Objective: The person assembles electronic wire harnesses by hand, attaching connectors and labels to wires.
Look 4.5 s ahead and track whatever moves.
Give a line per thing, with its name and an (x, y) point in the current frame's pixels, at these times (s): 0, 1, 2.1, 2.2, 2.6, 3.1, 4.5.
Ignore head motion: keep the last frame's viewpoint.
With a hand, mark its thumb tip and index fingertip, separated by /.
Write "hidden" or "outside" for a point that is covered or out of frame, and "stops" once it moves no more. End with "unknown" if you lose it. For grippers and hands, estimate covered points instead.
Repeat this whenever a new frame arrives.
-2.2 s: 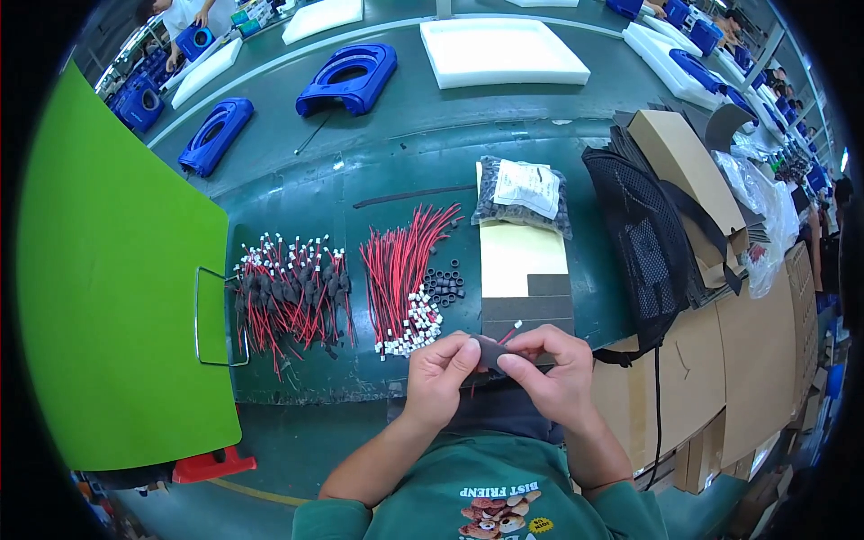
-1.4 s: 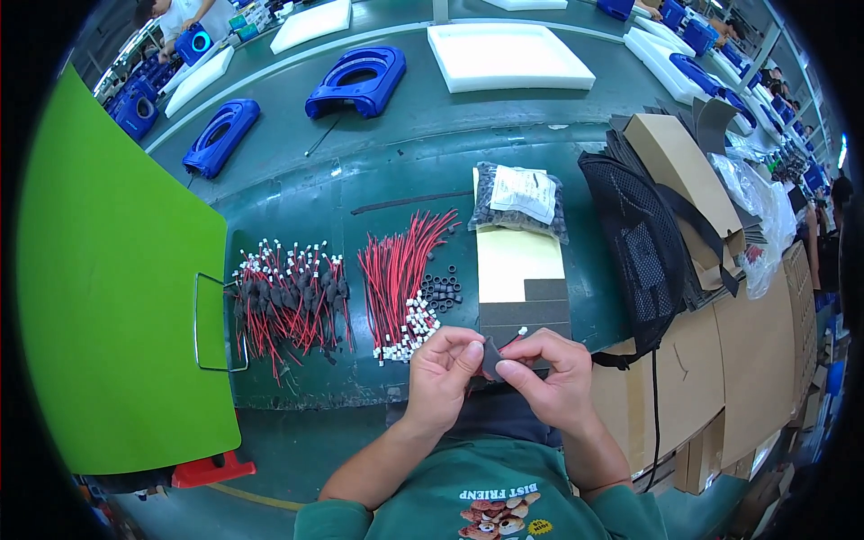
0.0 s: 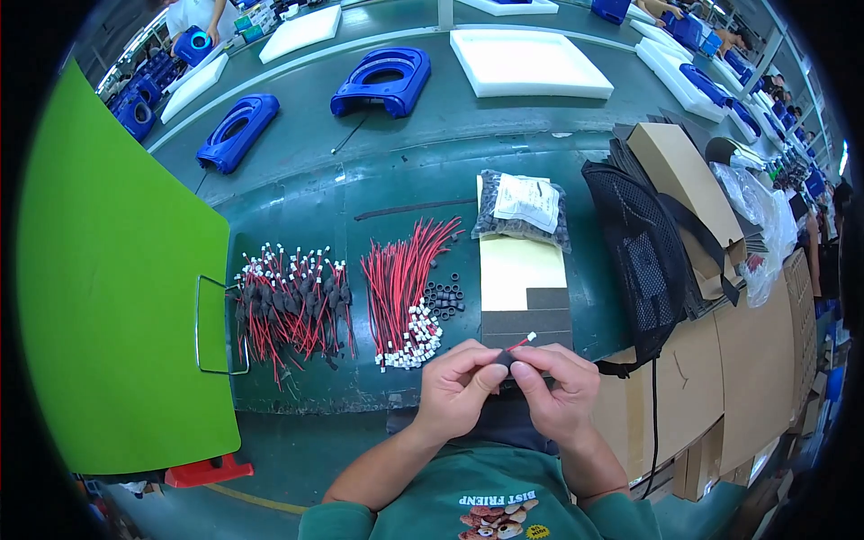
red wire harness with black foam wrap: (504, 359) (497, 360) (513, 383) (511, 383) (507, 395) (518, 387) (504, 358)
left hand: (499, 362)/(505, 351) (505, 371)/(507, 340) (504, 383)/(513, 400) (502, 383)/(512, 398) (503, 403)/(497, 409) (503, 379)/(523, 384) (493, 363)/(489, 331)
right hand: (517, 366)/(519, 344) (506, 360)/(505, 332) (512, 357)/(507, 347) (511, 360)/(506, 349) (503, 366)/(496, 355) (511, 359)/(504, 348) (516, 341)/(509, 332)

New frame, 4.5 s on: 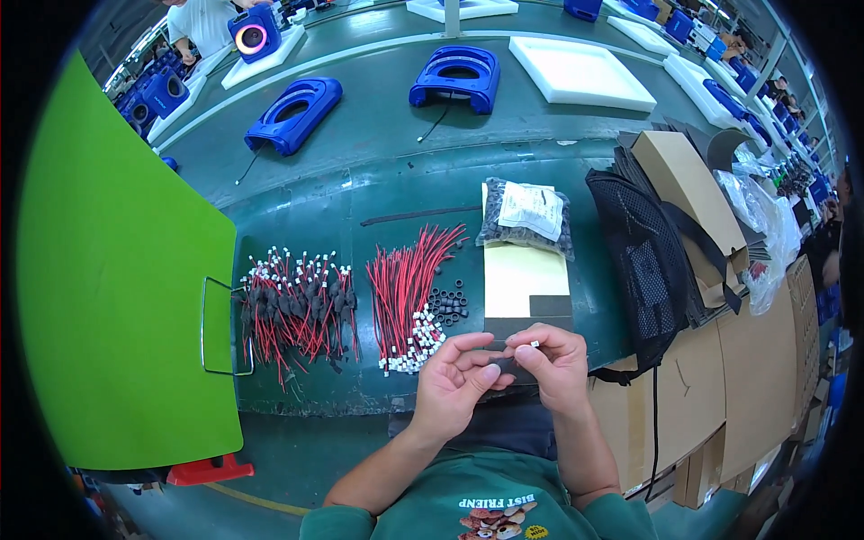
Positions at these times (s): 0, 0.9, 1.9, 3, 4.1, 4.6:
red wire harness with black foam wrap: (506, 364) (510, 374) (495, 386) (269, 316) (258, 312) (258, 312)
left hand: (496, 369)/(491, 338) (496, 384)/(504, 377) (481, 386)/(483, 377) (260, 326)/(259, 317) (263, 318)/(260, 317) (395, 356)/(368, 342)
right hand: (519, 347)/(512, 339) (522, 352)/(518, 342) (507, 388)/(507, 380) (545, 328)/(547, 328) stops

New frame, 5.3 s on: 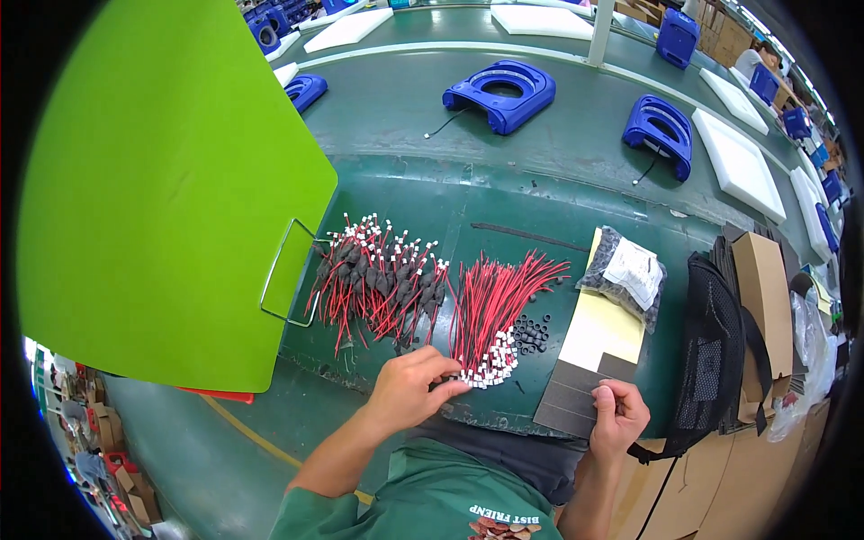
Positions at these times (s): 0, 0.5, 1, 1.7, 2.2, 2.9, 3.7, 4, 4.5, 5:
red and black wire with white connector: (456, 344) (452, 328) (471, 316) (610, 351) (584, 355) (589, 356) stops
red and black wire with white connector: hidden hidden (475, 417) (440, 289) (440, 304) (447, 283) hidden hidden hidden hidden
left hand: (462, 379)/(457, 367) (455, 366)/(453, 359) (459, 425)/(461, 421) (515, 342)/(513, 337) (430, 316)/(422, 305) (432, 294)/(426, 294) (473, 326)/(468, 322) (474, 304)/(469, 291) (537, 290)/(553, 281) (542, 288)/(550, 290)
right hand: (606, 385)/(604, 385) (562, 410)/(566, 405) (492, 358)/(489, 348) (603, 360)/(589, 351) (583, 370)/(576, 357) stops

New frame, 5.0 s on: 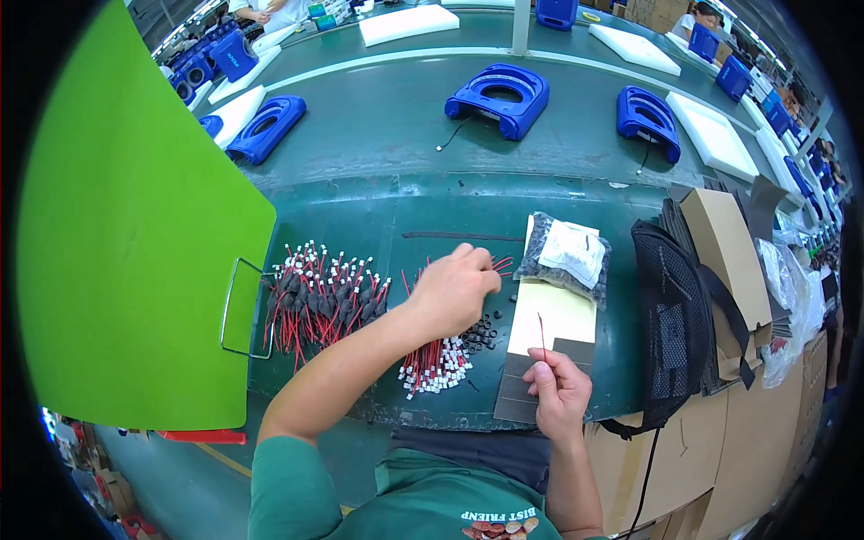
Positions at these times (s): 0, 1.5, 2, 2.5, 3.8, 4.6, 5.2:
red and black wire with white connector: (544, 346) (539, 345) (538, 347) (538, 346) (531, 401) (458, 416) (465, 428)
small black ferrite ring: hidden hidden hidden hidden (409, 372) (441, 405) (466, 421)
left hand: (481, 286)/(491, 286) (485, 286)/(491, 281) (484, 317)/(492, 314) (491, 347)/(501, 338) (401, 371)/(409, 359) (434, 393)/(442, 387) (454, 414)/(461, 413)
right hand: (540, 361)/(532, 352) (541, 363)/(533, 353) (540, 363)/(532, 353) (539, 363)/(532, 352) (534, 410)/(527, 405) (465, 427)/(466, 418) (478, 423)/(476, 411)

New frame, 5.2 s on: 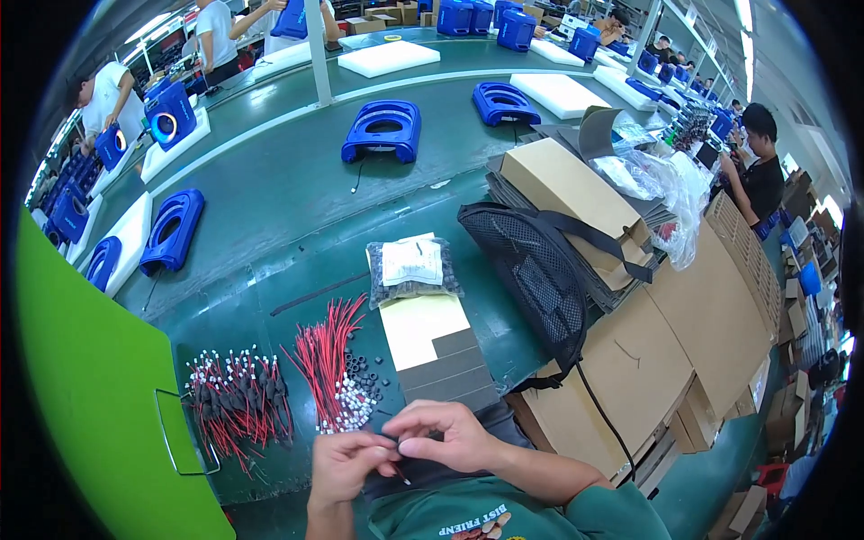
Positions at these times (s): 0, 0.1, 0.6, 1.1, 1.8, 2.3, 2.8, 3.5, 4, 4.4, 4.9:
red and black wire with white connector: (394, 452) (398, 451) (412, 423) (404, 432) (412, 432) (406, 428) (405, 425) (402, 427) (406, 422) (410, 423) (435, 438)
small black ferrite ring: (393, 445) (395, 445) (409, 443) (392, 425) (397, 426) (391, 421) (394, 420) (390, 416) (408, 427) (413, 429) (434, 453)
left hand: (378, 445)/(385, 441) (396, 448)/(401, 446) (399, 444)/(401, 438) (378, 423)/(385, 419) (383, 426)/(389, 423) (379, 423)/(384, 420) (383, 423)/(386, 418) (385, 425)/(387, 414) (398, 428)/(398, 418) (401, 429)/(402, 421) (425, 449)/(428, 443)
right hand: (400, 443)/(393, 433) (399, 445)/(394, 441) (419, 401)/(408, 403) (428, 426)/(424, 427) (421, 442)/(437, 440) (417, 436)/(433, 436) (409, 438)/(424, 436) (403, 447)/(408, 434) (408, 441)/(415, 423) (417, 426)/(414, 411) (435, 394)/(442, 403)

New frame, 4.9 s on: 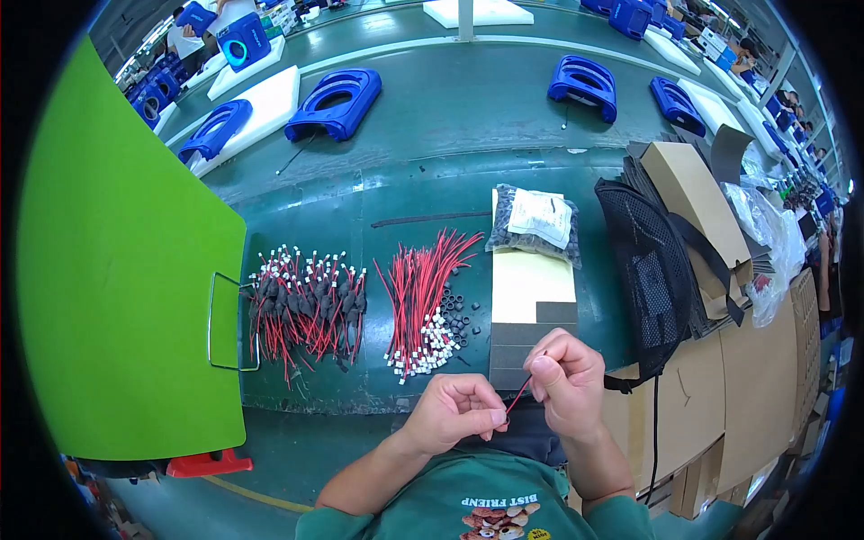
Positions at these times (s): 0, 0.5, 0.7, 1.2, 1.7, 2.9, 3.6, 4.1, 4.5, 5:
red and black wire with white connector: (514, 402) (489, 383) (485, 375) (481, 381) (499, 400) (507, 339) (521, 338) (525, 339) (524, 339) (515, 334)
small black ferrite ring: (505, 418) (478, 390) (478, 380) (474, 387) (491, 409) (494, 326) (519, 334) (524, 336) (523, 338) (512, 328)
dark gray adhesive foam strip: (556, 312) (556, 312) (556, 312) (556, 312) (556, 312) (556, 312) (556, 312) (550, 311) (567, 309) (599, 311)
left hand: (498, 411)/(503, 406) (473, 391)/(484, 400) (472, 379)/(482, 387) (473, 393)/(484, 394) (488, 410)/(498, 413) (505, 337)/(525, 334) (523, 345)/(528, 351) (526, 348)/(528, 353) (527, 347)/(529, 352) (518, 339)/(526, 339)
right hand: (535, 357)/(537, 369) (594, 435)/(591, 442) outside outside (504, 411)/(508, 395) (548, 349)/(545, 333) (562, 316)/(551, 305) (546, 321)/(539, 301) (570, 312)/(566, 297) (612, 327)/(630, 301)

